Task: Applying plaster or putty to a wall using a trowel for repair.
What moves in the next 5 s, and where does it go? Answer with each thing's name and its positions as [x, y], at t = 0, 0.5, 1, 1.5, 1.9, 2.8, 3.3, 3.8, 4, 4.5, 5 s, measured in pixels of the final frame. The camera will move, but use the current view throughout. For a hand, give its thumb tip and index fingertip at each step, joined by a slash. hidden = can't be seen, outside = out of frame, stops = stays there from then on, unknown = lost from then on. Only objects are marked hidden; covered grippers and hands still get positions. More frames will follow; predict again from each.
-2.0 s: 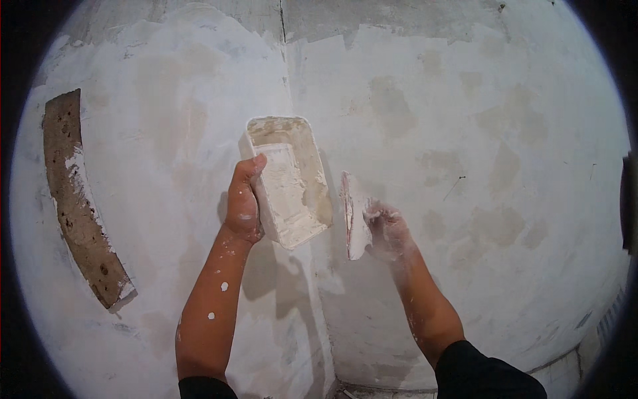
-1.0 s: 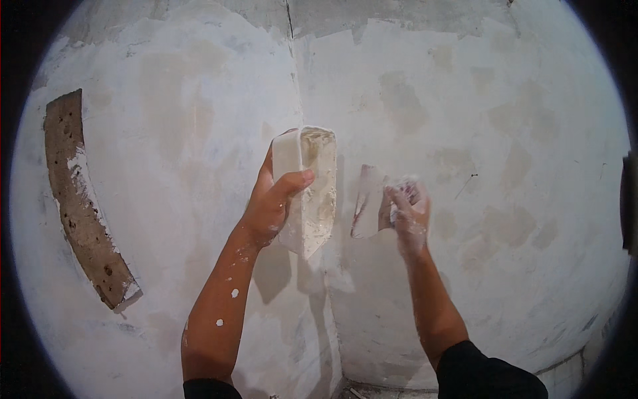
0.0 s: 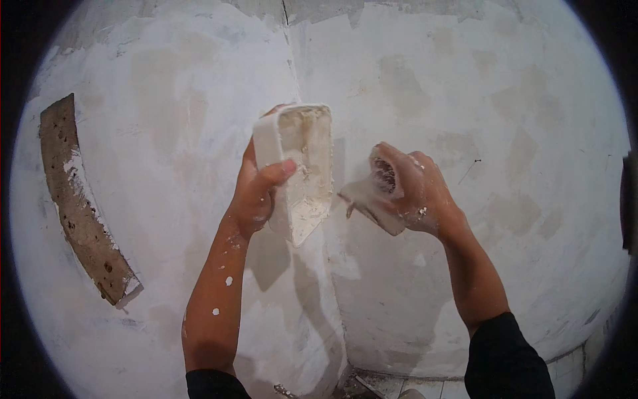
white plastic putty tub: [297, 170] [286, 162] [301, 181] [290, 180] [292, 183] [286, 187] [289, 182] [296, 182] [300, 192] [294, 141] [258, 129]
red plaster-covered scraper: [373, 198] [355, 194] [325, 190] [311, 182] [303, 185] [285, 192] [286, 194] [306, 185] [340, 145] [374, 70] [302, 54]
left hand: [291, 166]/[297, 125] [261, 151]/[278, 132] [265, 167]/[295, 137] [252, 157]/[289, 142] [249, 159]/[289, 145] [251, 161]/[290, 120] [240, 158]/[287, 121] [238, 159]/[289, 141] [245, 149]/[287, 140] [285, 112]/[265, 88] [235, 101]/[232, 79]
right hand: [370, 190]/[382, 165] [368, 195]/[376, 182] [342, 182]/[348, 172] [319, 186]/[317, 189] [306, 192]/[314, 184] [294, 198]/[299, 195] [294, 200]/[291, 202] [314, 187]/[304, 181] [347, 148]/[331, 144] [386, 74]/[377, 73] [304, 51]/[308, 50]

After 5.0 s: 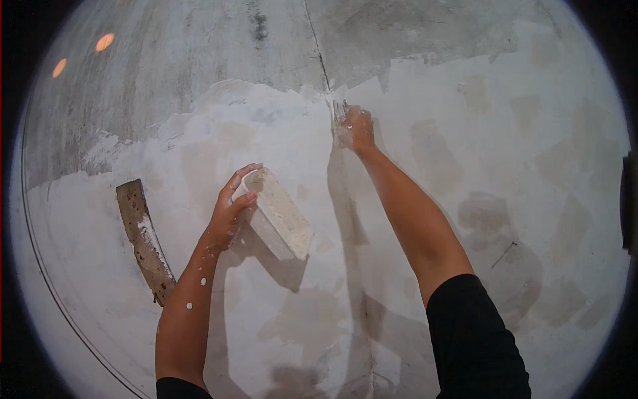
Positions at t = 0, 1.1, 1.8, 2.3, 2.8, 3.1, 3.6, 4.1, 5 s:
white plastic putty tub: [277, 212] [277, 215] [277, 217] [274, 219] [275, 221] [274, 223] stops
red plaster-covered scraper: [341, 122] [348, 125] [351, 120] [317, 103] [339, 153] [330, 155] [355, 157] [336, 166] [357, 184]
left hand: [254, 193]/[259, 167] [257, 196]/[261, 169] [259, 195]/[265, 169] [250, 198]/[258, 171] [249, 197]/[260, 170] [247, 198]/[260, 173] [252, 199]/[265, 174] [245, 199]/[259, 171] [240, 196]/[257, 172]
right hand: [341, 118]/[347, 116] [348, 120]/[355, 119] [350, 121]/[353, 123] [315, 110]/[320, 108] [336, 158]/[346, 153] [330, 158]/[342, 154] [349, 156]/[359, 159] [339, 168]/[346, 171] [355, 190]/[361, 189]

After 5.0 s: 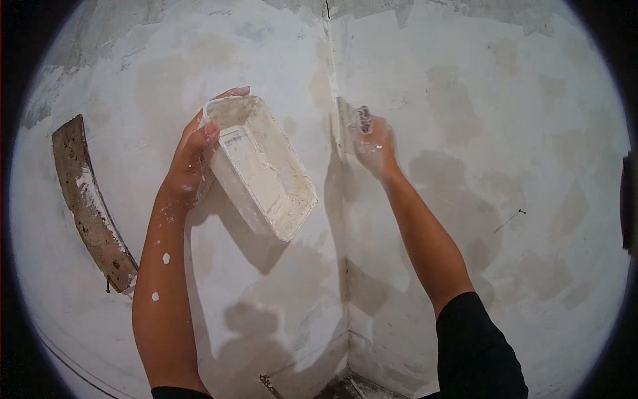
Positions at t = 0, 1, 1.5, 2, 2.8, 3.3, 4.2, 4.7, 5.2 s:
white plastic putty tub: [259, 167] [259, 170] [258, 169] [260, 173] [270, 177] [259, 176] [259, 197] [260, 209] [265, 278]
red plaster-covered scraper: [351, 124] [327, 133] [351, 131] [326, 123] [341, 160] [345, 175] [317, 181] [349, 181] [324, 177]
left hand: [219, 121]/[240, 95] [215, 125]/[240, 99] [212, 125]/[236, 100] [219, 125]/[244, 102] [240, 135]/[254, 103] [223, 130]/[239, 101] unknown
right hand: [350, 130]/[354, 129] [331, 143]/[336, 133] [349, 136]/[353, 133] [330, 132]/[335, 124] [335, 172]/[341, 167] [346, 191]/[346, 187] [325, 197]/[323, 189] [351, 186]/[357, 185] [321, 189]/[324, 183]

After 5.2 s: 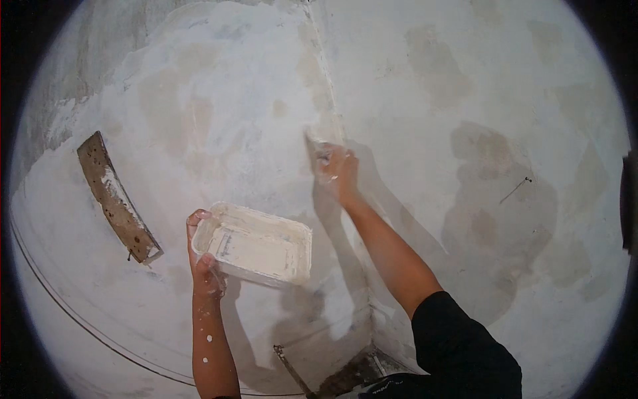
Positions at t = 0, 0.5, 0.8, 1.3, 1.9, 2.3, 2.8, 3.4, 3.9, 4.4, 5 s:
white plastic putty tub: [253, 245] [263, 264] [260, 275] [269, 276] [247, 291] [238, 311] [244, 311] [241, 312] [218, 322] [211, 341] hidden
red plaster-covered scraper: [319, 152] [350, 159] [327, 174] [353, 170] [274, 240] [350, 179] [305, 187] [293, 199] [265, 261] [280, 200] [287, 213]
left hand: [213, 259]/[208, 216] [219, 279]/[213, 241] [221, 290]/[211, 248] [219, 290]/[216, 252] [203, 304]/[201, 263] [200, 322]/[199, 283] [199, 320]/[201, 282] [195, 323]/[196, 284] [169, 332]/[172, 293] [170, 353]/[166, 315] unknown
right hand: [317, 163]/[321, 157] [349, 167]/[356, 160] [320, 187]/[324, 179] [351, 179]/[357, 177] [285, 250]/[282, 240] [347, 185]/[355, 183] [299, 198]/[309, 191] [295, 216]/[295, 204] [279, 277]/[274, 273] [282, 208]/[289, 197] [297, 229]/[288, 214]

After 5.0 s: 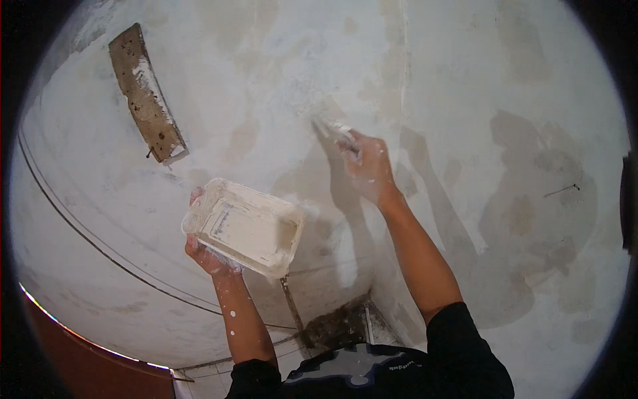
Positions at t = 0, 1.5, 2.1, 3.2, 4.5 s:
white plastic putty tub: hidden [216, 235] [201, 198] [174, 209] [150, 130]
red plaster-covered scraper: [338, 134] [261, 163] [278, 21] [242, 120] outside
right hand: [345, 154]/[338, 136] [275, 175]/[272, 167] [299, 41]/[294, 32] [264, 125]/[253, 118] [340, 0]/outside

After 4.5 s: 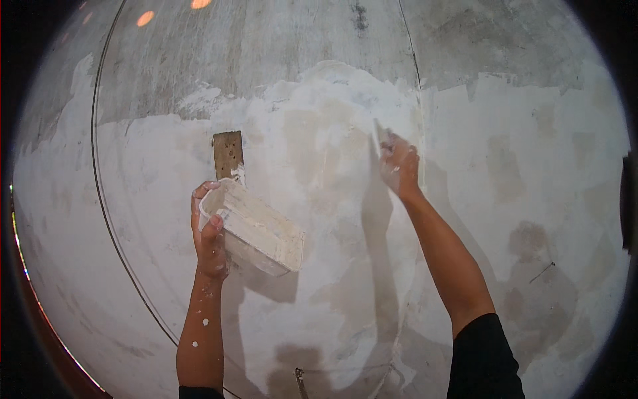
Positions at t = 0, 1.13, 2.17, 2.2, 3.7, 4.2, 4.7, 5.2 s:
white plastic putty tub: [251, 228] [304, 318] [320, 325] [320, 325] [318, 328] [320, 327] [328, 330] [328, 328]
red plaster-covered scraper: [383, 141] [376, 280] [381, 311] [380, 312] [377, 326] [368, 337] [384, 328] [376, 332]
left hand: [217, 220]/[212, 185] [267, 320]/[261, 283] [289, 319]/[287, 295] [289, 319]/[287, 296] [291, 314]/[296, 294] [293, 312]/[298, 295] [304, 319]/[306, 299] [304, 314]/[308, 299]
right hand: [377, 153]/[380, 141] [380, 285]/[377, 285] [381, 333]/[379, 315] [380, 334]/[379, 314] [379, 340]/[376, 327] [367, 344]/[367, 340] [387, 337]/[391, 331] [373, 348]/[381, 343]

